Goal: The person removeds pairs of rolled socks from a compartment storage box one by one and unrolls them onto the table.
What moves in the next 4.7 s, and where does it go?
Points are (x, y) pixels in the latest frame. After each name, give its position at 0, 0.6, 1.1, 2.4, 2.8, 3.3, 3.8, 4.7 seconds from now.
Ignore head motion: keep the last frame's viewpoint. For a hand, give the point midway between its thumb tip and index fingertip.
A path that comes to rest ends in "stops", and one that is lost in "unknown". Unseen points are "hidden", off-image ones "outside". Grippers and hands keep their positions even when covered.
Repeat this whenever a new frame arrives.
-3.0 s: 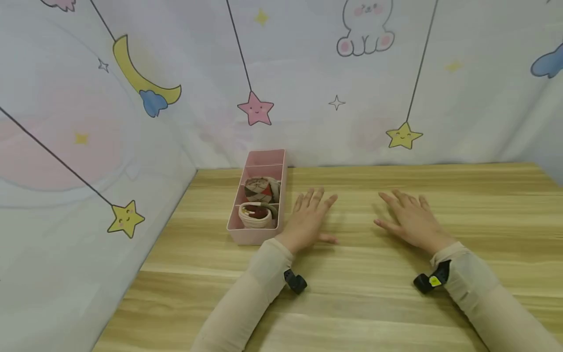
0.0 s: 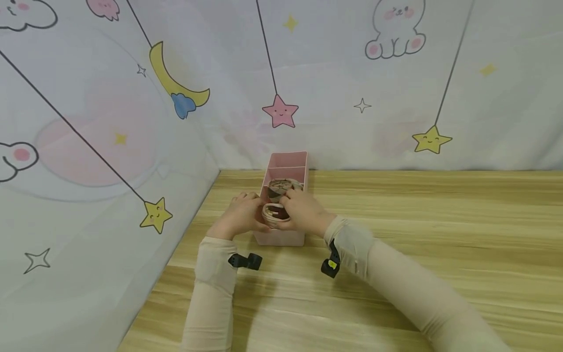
beige striped sock with green toe: (274, 213) (276, 213) (282, 206) (324, 224) (332, 235) (344, 233) (359, 231) (365, 227)
beige striped sock with green toe: (274, 213) (276, 213) (282, 206) (324, 224) (332, 235) (344, 233) (359, 231) (365, 227)
left hand: (267, 217) (266, 217) (268, 213) (303, 209) (313, 216) (332, 229) (349, 235) (348, 230)
right hand: (275, 214) (276, 210) (282, 198) (329, 214) (336, 225) (348, 225) (361, 223) (357, 223)

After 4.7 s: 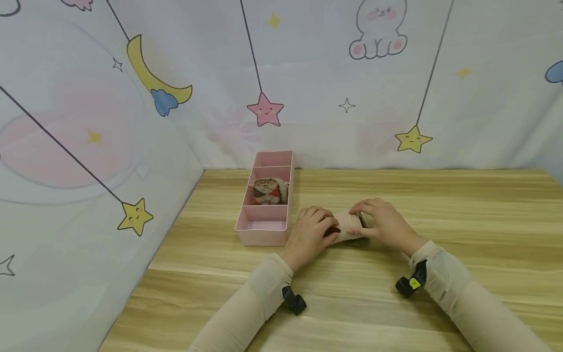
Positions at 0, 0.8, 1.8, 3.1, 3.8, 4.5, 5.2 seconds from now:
beige striped sock with green toe: (348, 228) (345, 229) (334, 247) (328, 250) (329, 244) (330, 243) (328, 240)
beige striped sock with green toe: (348, 228) (345, 229) (334, 247) (328, 244) (327, 239) (328, 234) (327, 229)
left hand: (333, 229) (330, 232) (316, 239) (312, 222) (317, 254) (318, 263) (318, 264)
right hand: (342, 222) (342, 226) (329, 239) (324, 240) (327, 236) (330, 221) (330, 207)

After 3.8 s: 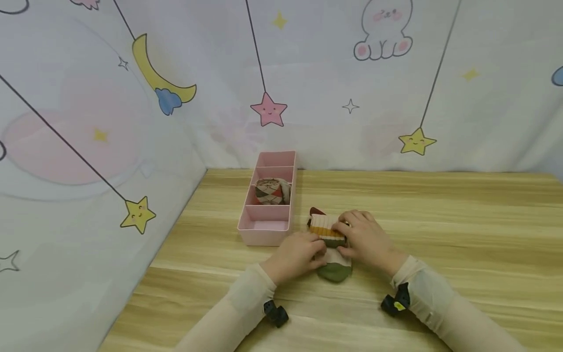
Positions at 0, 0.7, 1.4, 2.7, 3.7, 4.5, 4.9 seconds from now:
beige striped sock with green toe: (331, 245) (332, 244) (331, 241) (330, 238) (331, 237) stops
left hand: (319, 255) (320, 264) (320, 265) stops
right hand: (329, 237) (333, 222) (333, 208) (332, 214) (335, 203) (334, 193) (335, 191)

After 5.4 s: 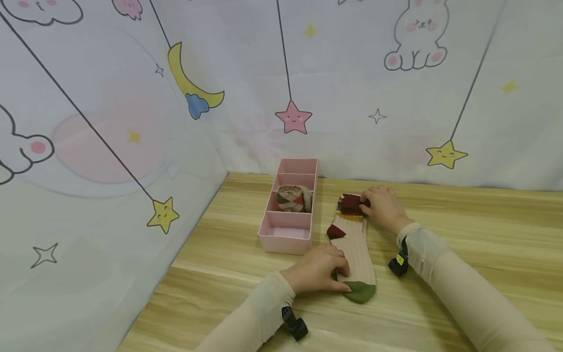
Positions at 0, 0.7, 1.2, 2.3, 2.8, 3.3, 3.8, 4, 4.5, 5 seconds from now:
right hand: (355, 204) (352, 202) (353, 197) (354, 185) (354, 183) (355, 181) (355, 184) (353, 186) stops

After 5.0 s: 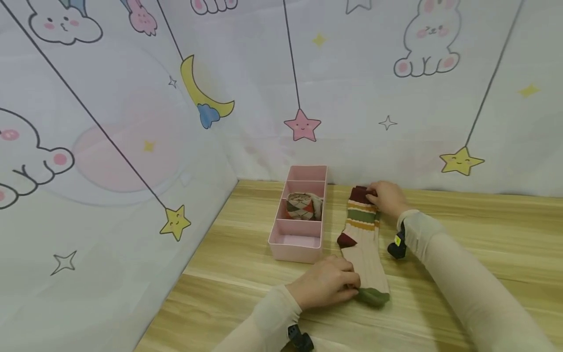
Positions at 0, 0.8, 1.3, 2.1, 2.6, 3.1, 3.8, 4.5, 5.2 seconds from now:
beige striped sock with green toe: (362, 245) (371, 235) (392, 238) (401, 254) (399, 256) (401, 224) stops
left hand: (351, 288) (356, 274) (374, 280) (392, 299) (389, 306) (387, 297) (354, 256) (316, 240) (284, 233)
right hand: (360, 194) (375, 181) (395, 180) (401, 194) (399, 198) (402, 193) (390, 185) (351, 187) (311, 196)

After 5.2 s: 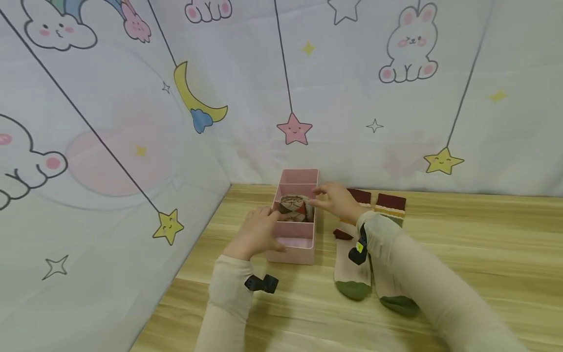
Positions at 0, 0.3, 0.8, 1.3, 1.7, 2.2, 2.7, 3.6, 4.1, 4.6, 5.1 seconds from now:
rolled argyle socks: (296, 208) (296, 208) (294, 207) (293, 208) (297, 202) (309, 196) (328, 195) (366, 208) (384, 222) (408, 239) (423, 257)
left hand: (280, 233) (278, 234) (278, 233) (278, 234) (279, 233) (286, 227) (302, 218) (341, 229) (355, 234) (376, 244) (394, 252)
right hand: (305, 197) (295, 203) (293, 205) (291, 204) (295, 195) (308, 189) (327, 188) (364, 202) (383, 214) (406, 234) (421, 249)

